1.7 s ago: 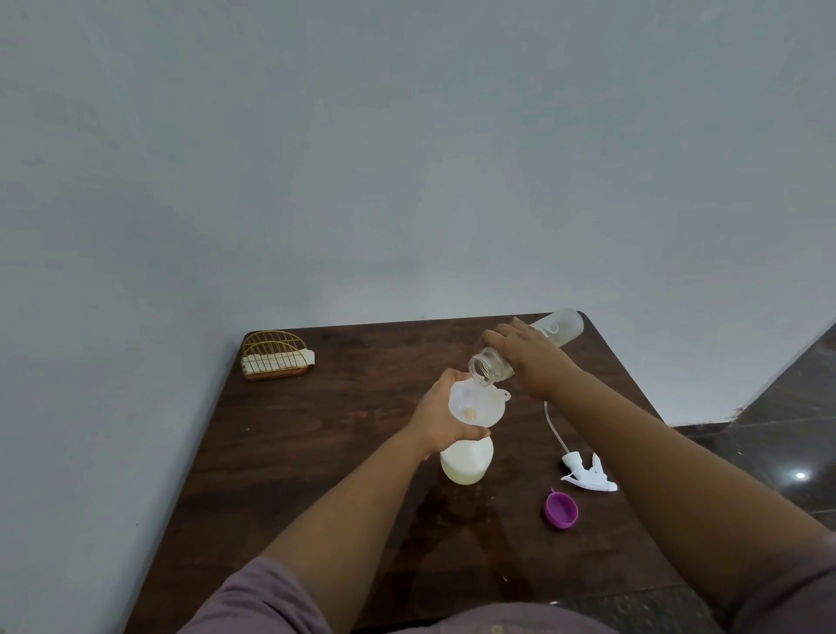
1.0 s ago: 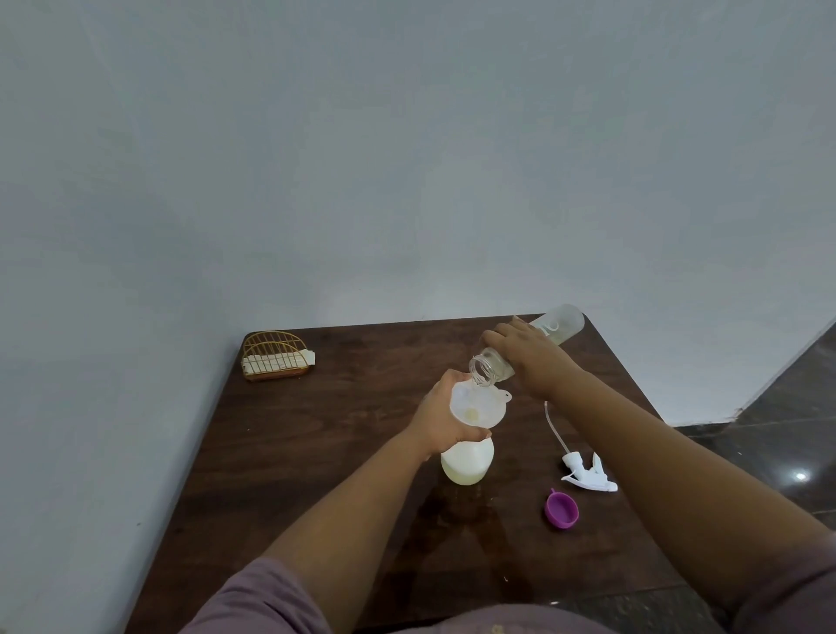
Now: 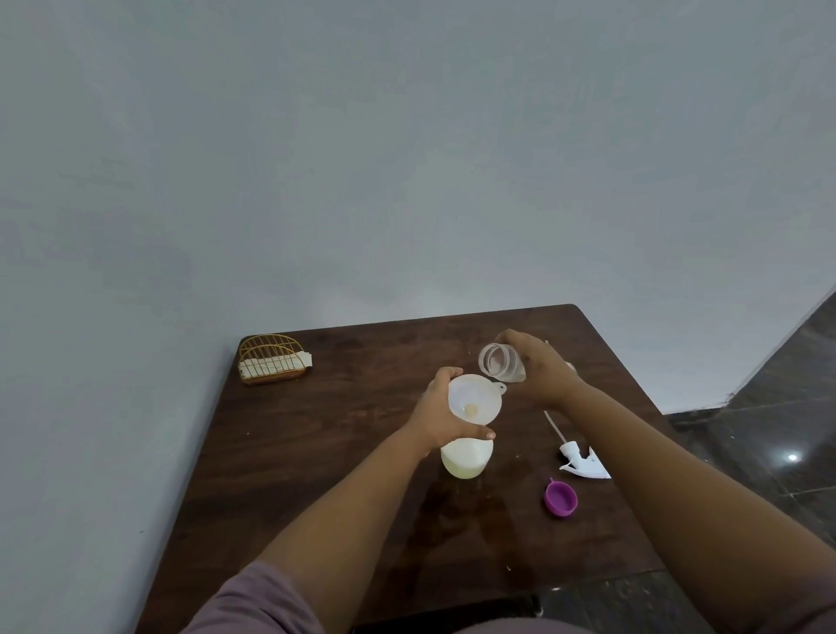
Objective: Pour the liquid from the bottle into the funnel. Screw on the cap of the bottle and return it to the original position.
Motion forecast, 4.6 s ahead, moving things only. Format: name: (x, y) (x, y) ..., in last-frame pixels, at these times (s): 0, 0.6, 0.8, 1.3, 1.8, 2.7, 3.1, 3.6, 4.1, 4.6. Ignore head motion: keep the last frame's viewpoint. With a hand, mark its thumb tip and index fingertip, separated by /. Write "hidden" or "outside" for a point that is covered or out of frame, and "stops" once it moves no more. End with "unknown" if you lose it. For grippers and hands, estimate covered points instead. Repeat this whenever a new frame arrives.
clear tall bottle: (519, 367) (538, 408) (540, 430) (486, 509) (405, 515) (358, 498) (355, 500) (352, 500) stops
purple bottle cap: (560, 498) (560, 498) (560, 498) (560, 498) (498, 485) (348, 455) (337, 460) (328, 465) hidden hidden
left hand: (492, 432)/(460, 373) (494, 437)/(443, 378) (496, 445)/(444, 396) (503, 535)/(482, 476) (427, 516)/(399, 485) (378, 484)/(361, 443) (372, 488)/(357, 448) (367, 489)/(367, 457) stops
right hand: (495, 390)/(499, 356) (521, 413)/(518, 376) (523, 433)/(522, 393) (464, 524)/(475, 460) (544, 514)/(542, 478) (335, 475)/(330, 427) (328, 473)/(330, 430) (335, 482)/(324, 436) (325, 477)/(323, 440) (317, 460)/(337, 444)

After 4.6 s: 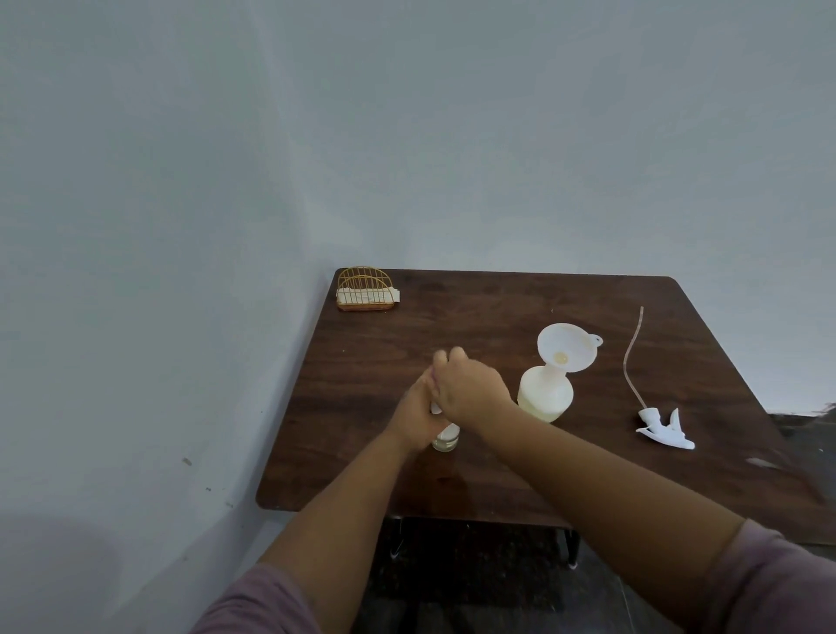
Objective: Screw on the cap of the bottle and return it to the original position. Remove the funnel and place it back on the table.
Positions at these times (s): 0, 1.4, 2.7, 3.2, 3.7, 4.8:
clear tall bottle: (443, 420) (440, 344) (431, 269) stops
purple bottle cap: hidden (435, 293) (431, 230) stops
white plastic funnel: (567, 348) (567, 348) (567, 348) (567, 348) (565, 347) (573, 330)
left hand: (464, 410)/(457, 381) (457, 339)/(438, 314) (439, 258)/(414, 228) (465, 278)/(450, 254) (562, 394)/(543, 352) (561, 378)/(546, 353)
right hand: (425, 373)/(440, 365) (425, 313)/(435, 283) (425, 246)/(437, 215) (460, 274)/(473, 249) (571, 331)/(578, 331) (593, 317)/(590, 328)

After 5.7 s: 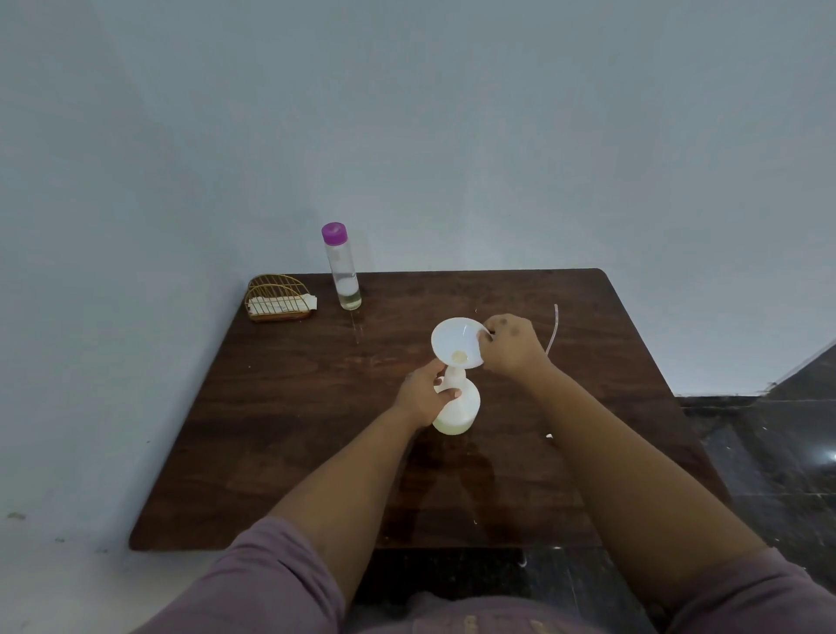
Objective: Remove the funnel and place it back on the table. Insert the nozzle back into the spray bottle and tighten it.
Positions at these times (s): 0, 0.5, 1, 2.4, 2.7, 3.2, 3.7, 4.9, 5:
white plastic funnel: (460, 344) (463, 339) (461, 322) (411, 291) (409, 293) stops
white trigger spray nozzle with tube: (554, 329) (554, 329) (554, 329) (554, 329) (554, 329) (554, 329) (572, 417) (561, 411) (567, 405)
left hand: (459, 390)/(451, 362) (458, 390)/(448, 358) (433, 361)/(433, 343) (408, 284)/(406, 276) (410, 295)/(395, 274) (418, 323)/(406, 306) (443, 392)/(420, 365) (452, 411)/(417, 364) (450, 405)/(417, 360)
right hand: (486, 328)/(485, 337) (490, 323)/(486, 332) (493, 313)/(483, 323) (424, 287)/(421, 281) (429, 291)/(426, 283) (452, 312)/(450, 299) (539, 419)/(553, 392) (537, 401)/(560, 392) (546, 385)/(570, 381)

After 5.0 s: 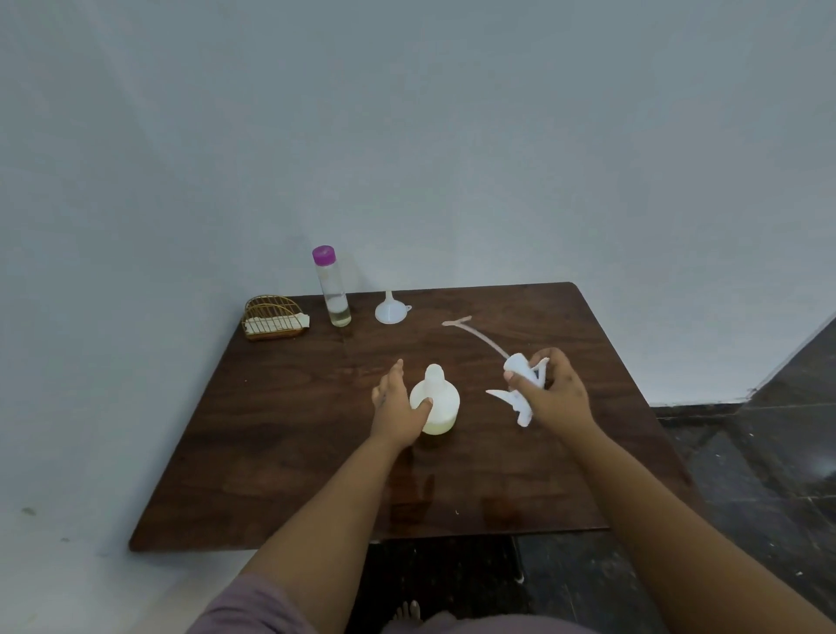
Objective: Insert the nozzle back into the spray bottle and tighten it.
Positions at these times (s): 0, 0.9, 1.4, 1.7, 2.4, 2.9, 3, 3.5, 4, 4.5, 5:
white trigger spray nozzle with tube: (521, 383) (560, 397) (569, 383) (566, 388) (506, 361) (444, 356) (443, 357) (441, 377) (440, 373) (454, 386) (446, 386)
left hand: (428, 399)/(398, 360) (439, 387)/(423, 358) (434, 380)/(429, 362) (432, 381)/(431, 363) (436, 382)/(421, 342) (435, 378)/(434, 366) (434, 376)/(434, 366) (434, 378)/(435, 368) (434, 381)/(437, 368) (436, 377)/(436, 368) (426, 382)/(432, 360)
right hand: (507, 371)/(529, 367) (552, 379)/(557, 390) (564, 361)/(559, 371) (561, 365)/(554, 369) (493, 358)/(510, 336) (436, 345)/(438, 343) (433, 350)/(433, 346) (434, 366)/(432, 360) (432, 367)/(432, 364) (435, 343)/(432, 354) (429, 376)/(434, 358)

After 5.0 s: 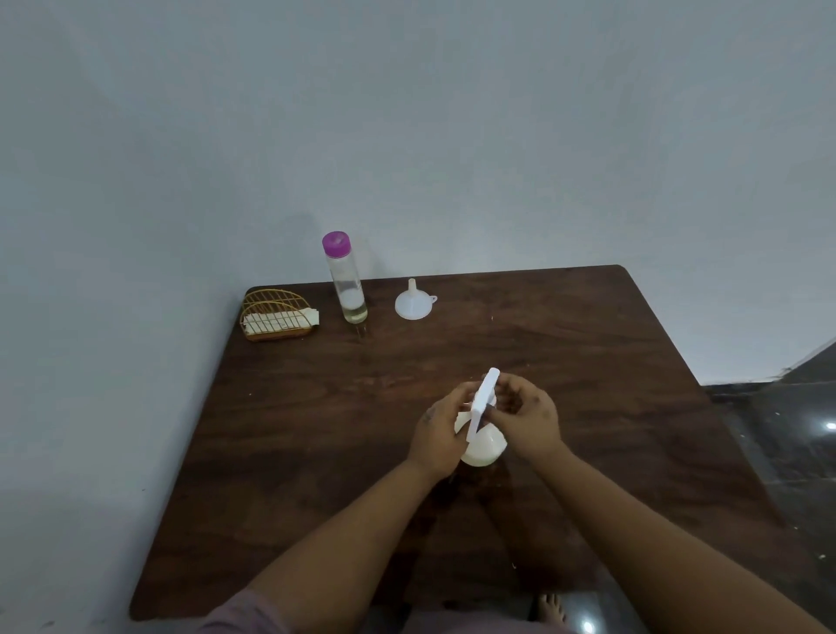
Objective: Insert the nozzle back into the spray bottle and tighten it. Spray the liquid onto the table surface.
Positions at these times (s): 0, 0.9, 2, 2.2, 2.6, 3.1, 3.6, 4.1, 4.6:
translucent white spray bottle: (482, 443) (478, 447) (480, 454) (487, 455) (483, 442) (546, 528) (592, 622) outside outside
white trigger spray nozzle with tube: (485, 399) (482, 401) (489, 406) (487, 408) (491, 402) (526, 426) (547, 500) (584, 531) (634, 541)
left hand: (478, 417)/(482, 386) (477, 425)/(483, 400) (500, 451)/(489, 431) (503, 453)/(497, 426) (516, 469)/(490, 413) (545, 564)/(546, 491) outside/(610, 586) outside/(637, 622) outside
right hand: (481, 408)/(486, 385) (468, 427)/(472, 390) (465, 400)/(463, 384) (471, 424)/(466, 397) (472, 413)/(479, 407) (496, 460)/(504, 448) (508, 511)/(543, 486) (540, 542)/(575, 520) (588, 545)/(620, 527)

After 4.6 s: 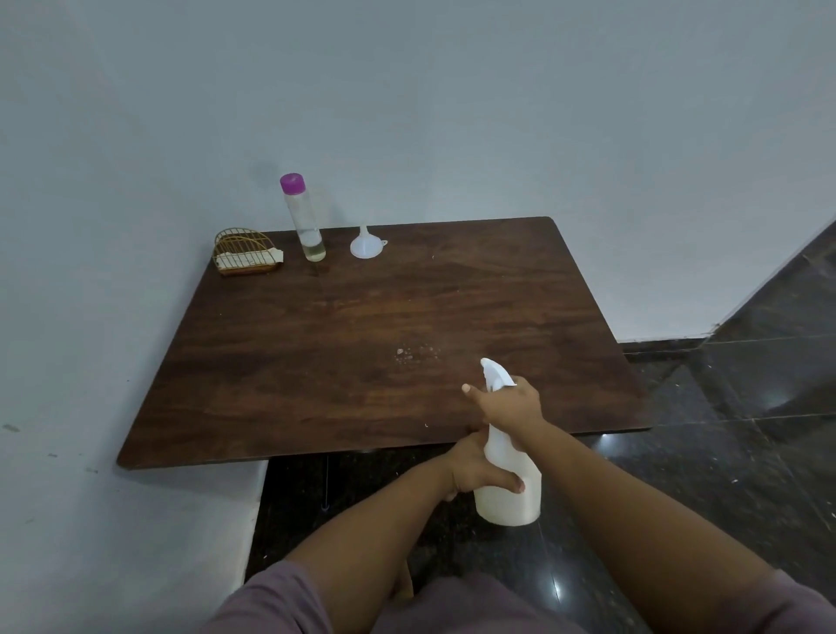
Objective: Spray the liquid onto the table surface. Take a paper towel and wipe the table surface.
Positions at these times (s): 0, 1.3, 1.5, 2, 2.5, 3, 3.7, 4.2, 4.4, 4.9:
translucent white spray bottle: (507, 476) (448, 282) (442, 267) (440, 225) (442, 231) stops
white trigger spray nozzle with tube: (496, 375) (444, 210) (445, 202) (453, 173) (440, 186) (444, 185) (444, 185) hidden hidden hidden
left hand: (529, 489)/(525, 443) (459, 287)/(439, 237) (452, 273)/(429, 219) (450, 229)/(429, 209) (440, 225)/(430, 206) (405, 239)/(390, 225) (285, 327)/(242, 317) stops
right hand: (465, 383)/(499, 382) (423, 260)/(447, 256) (420, 234)/(444, 243) (430, 195)/(453, 205) (433, 207)/(453, 209) (428, 226)/(448, 218) (281, 247)/(270, 243) (269, 248)/(264, 243) stops

